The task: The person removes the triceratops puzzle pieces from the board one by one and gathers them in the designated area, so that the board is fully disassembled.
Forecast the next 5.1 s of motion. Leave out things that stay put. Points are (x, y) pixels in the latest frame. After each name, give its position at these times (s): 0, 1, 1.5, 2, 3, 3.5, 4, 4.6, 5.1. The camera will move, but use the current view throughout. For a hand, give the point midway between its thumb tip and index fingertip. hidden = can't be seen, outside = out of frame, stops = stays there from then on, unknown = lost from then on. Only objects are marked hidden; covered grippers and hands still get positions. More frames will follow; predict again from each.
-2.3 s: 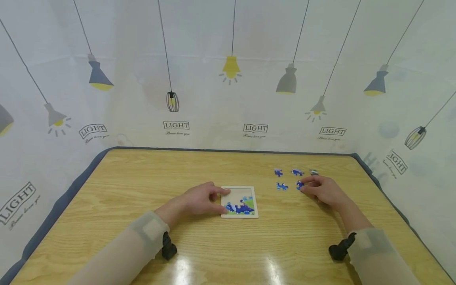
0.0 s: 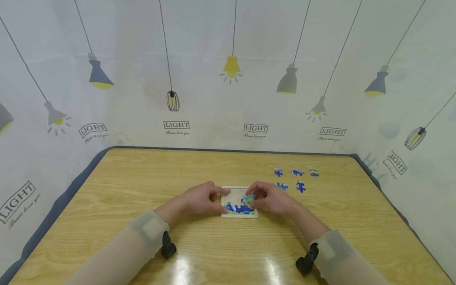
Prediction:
light blue and green puzzle piece: (248, 200) (303, 185) (318, 186) stops
right hand: (248, 197) (302, 179) (317, 182) (316, 184) (291, 180) (238, 196) (232, 199) stops

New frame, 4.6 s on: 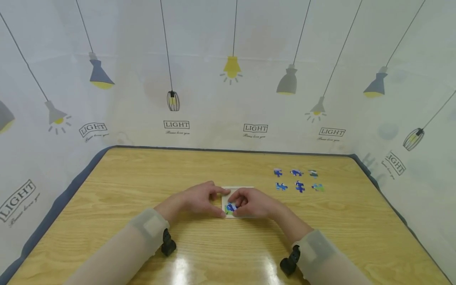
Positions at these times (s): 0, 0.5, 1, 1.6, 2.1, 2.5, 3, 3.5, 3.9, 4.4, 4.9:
blue puzzle piece with green edge: (230, 208) (230, 208) (238, 197) (283, 202) stops
right hand: (232, 204) (232, 201) (240, 189) (280, 195) (283, 199) (282, 200) (282, 200) (282, 197) (254, 197) (241, 203) (241, 206)

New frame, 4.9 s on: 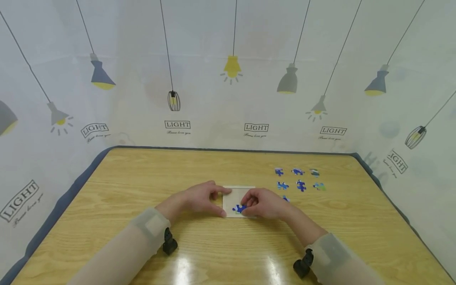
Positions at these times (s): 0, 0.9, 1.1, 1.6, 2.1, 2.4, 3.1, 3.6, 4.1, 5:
dark blue puzzle piece: (241, 209) (243, 209) (241, 207) (263, 195) (302, 196) (307, 202) stops
right hand: (242, 206) (245, 205) (245, 203) (265, 188) (301, 193) (305, 199) (304, 200) (305, 197) (267, 202) (250, 204)

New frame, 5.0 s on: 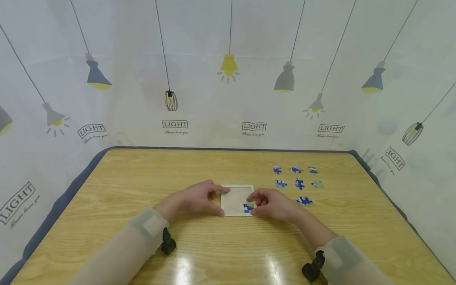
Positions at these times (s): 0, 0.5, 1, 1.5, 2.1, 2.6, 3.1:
blue and green corner puzzle piece: (249, 207) (249, 206) (251, 201) (294, 196) (326, 202) stops
right hand: (248, 203) (249, 201) (251, 195) (292, 188) (322, 196) stops

